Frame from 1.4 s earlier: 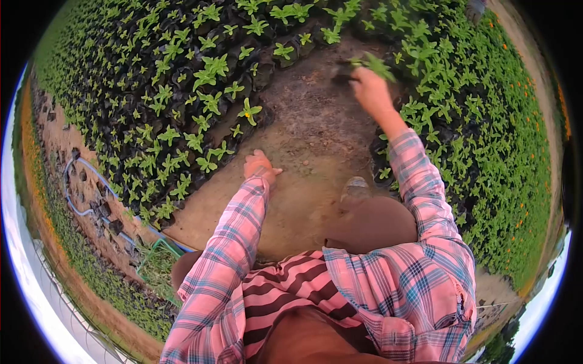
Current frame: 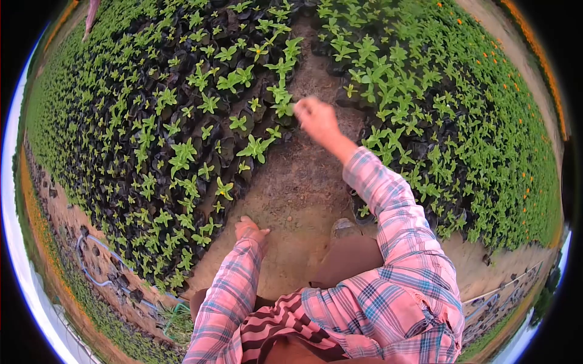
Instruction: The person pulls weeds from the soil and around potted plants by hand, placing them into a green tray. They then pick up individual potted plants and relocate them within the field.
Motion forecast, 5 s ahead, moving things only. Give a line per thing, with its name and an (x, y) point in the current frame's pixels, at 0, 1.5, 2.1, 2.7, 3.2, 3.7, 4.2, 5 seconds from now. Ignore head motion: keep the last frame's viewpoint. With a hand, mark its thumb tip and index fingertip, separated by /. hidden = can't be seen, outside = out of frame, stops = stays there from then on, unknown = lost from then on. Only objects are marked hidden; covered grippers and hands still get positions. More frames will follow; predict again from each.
seedling in black bag pot: hidden (319, 68) (329, 61) (329, 61) (329, 61) (329, 61) (329, 61) hidden
seedling in black bag pot: hidden hidden (330, 30) (307, 21) (306, 22) (306, 22) hidden hidden
seedling in black bag pot: hidden hidden hidden hidden hidden (328, 14) (281, 88) (205, 300)
left hand: (268, 231)/(244, 221) (269, 234)/(246, 225) (269, 231)/(244, 223) (270, 232)/(246, 223) (270, 232)/(245, 224) (268, 234)/(245, 225) (269, 234)/(244, 222) (269, 278)/(268, 270)
right hand: (298, 110)/(302, 105) (334, 73)/(327, 70) (333, 39)/(331, 35) (313, 33)/(314, 30) (318, 39)/(319, 36) (326, 23)/(328, 21) (289, 102)/(295, 100) (211, 308)/(206, 304)

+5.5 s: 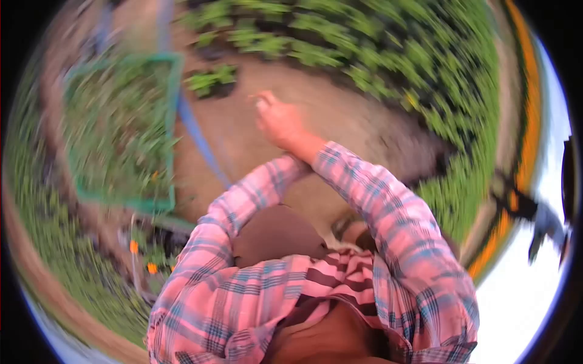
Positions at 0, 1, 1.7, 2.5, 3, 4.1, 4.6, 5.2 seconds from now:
seedlings in black bag pots: hidden (391, 199) (251, 87) (254, 86) (244, 78) (264, 76) stops
seedling in black bag pot: hidden hidden hidden (400, 187) (289, 80) (300, 81) stops
seedling in black bag pot: hidden hidden hidden hidden hidden (407, 150) (388, 127) (388, 127)
left hand: (324, 156)/(318, 145) (343, 171)/(337, 155) (281, 163)/(283, 154) (261, 99)/(269, 97) (253, 81)/(257, 78) (329, 131)/(316, 125) (319, 132)/(311, 122) (310, 160)/(290, 139)
right hand: (261, 116)/(258, 106) (395, 207)/(396, 208) (290, 114)/(287, 112) (404, 193)/(404, 194) (326, 115)/(327, 112) (402, 161)/(405, 160) (411, 201)/(412, 194) (429, 182)/(431, 179)

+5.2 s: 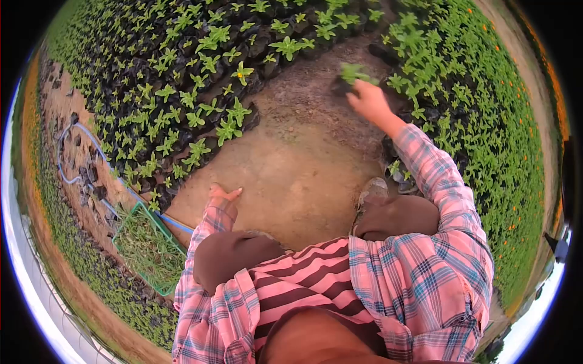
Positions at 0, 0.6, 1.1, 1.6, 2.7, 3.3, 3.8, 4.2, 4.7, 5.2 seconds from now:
seedling in black bag pot: (350, 80) (282, 87) stops
seedlings in black bag pots: hidden (380, 47) (323, 63) (321, 72) stops
seedling in black bag pot: hidden hidden hidden (393, 37) (365, 51) stops
seedling in black bag pot: hidden hidden hidden hidden (414, 17) (403, 21) (401, 26) stops
seedling in black bag pot: hidden hidden hidden hidden hidden hidden outside (401, 1) outside (396, 3)
left hand: (240, 190)/(219, 189) (237, 193)/(219, 190) (234, 196)/(218, 194) (236, 195)/(217, 191) (337, 126)/(316, 105) (336, 128)/(314, 108) stops
right hand: (351, 97)/(353, 89) (383, 54)/(387, 45) (338, 74)/(336, 71) (394, 48)/(394, 41) (407, 41)/(406, 39) (408, 25)/(409, 23) (409, 21)/(408, 18) (406, 3)/(408, 4) outside/(386, 6) (420, 12)/(424, 6)

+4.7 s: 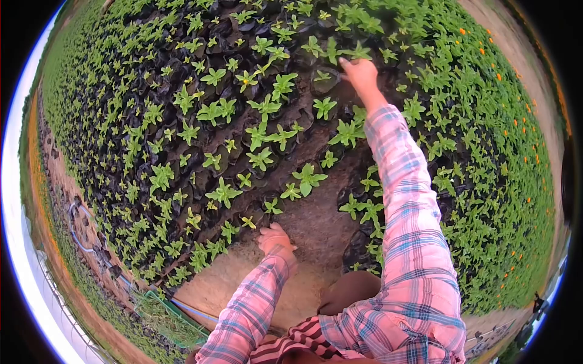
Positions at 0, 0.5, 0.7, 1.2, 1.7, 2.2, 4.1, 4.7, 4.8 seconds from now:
seedlings in black bag pots: hidden (389, 58) (386, 55) (392, 62) (339, 144) (239, 300) (187, 290) stops
left hand: (293, 246)/(271, 229) (294, 247)/(271, 230) (293, 247)/(271, 230) (293, 246)/(271, 228) (295, 248)/(271, 227) (247, 317)/(230, 297) (243, 328)/(242, 323) (253, 312)/(253, 307) (253, 314)/(253, 309)
right hand: (340, 61)/(347, 70) (393, 71)/(399, 57) (390, 69)/(393, 54) (394, 67)/(394, 63) (345, 159)/(351, 154) (240, 307)/(234, 304) (332, 293)/(333, 289) (350, 284)/(349, 279) (346, 285)/(346, 281)

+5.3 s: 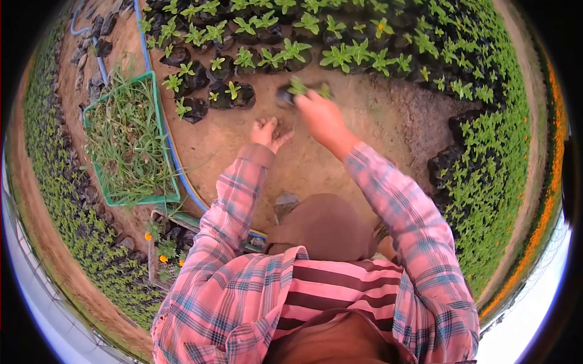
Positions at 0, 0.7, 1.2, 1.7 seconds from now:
seedlings in black bag pots: (299, 94) (261, 89) (280, 85) (280, 85)
seedling in black bag pot: (441, 167) (443, 171) (392, 123) (377, 110)
left hand: (278, 118)/(277, 116) (271, 103)/(277, 98) (284, 108)/(287, 110) (314, 92)/(322, 92)
right hand: (305, 112)/(306, 107) (432, 184)/(442, 178) (386, 133)/(389, 133) (409, 156)/(406, 147)

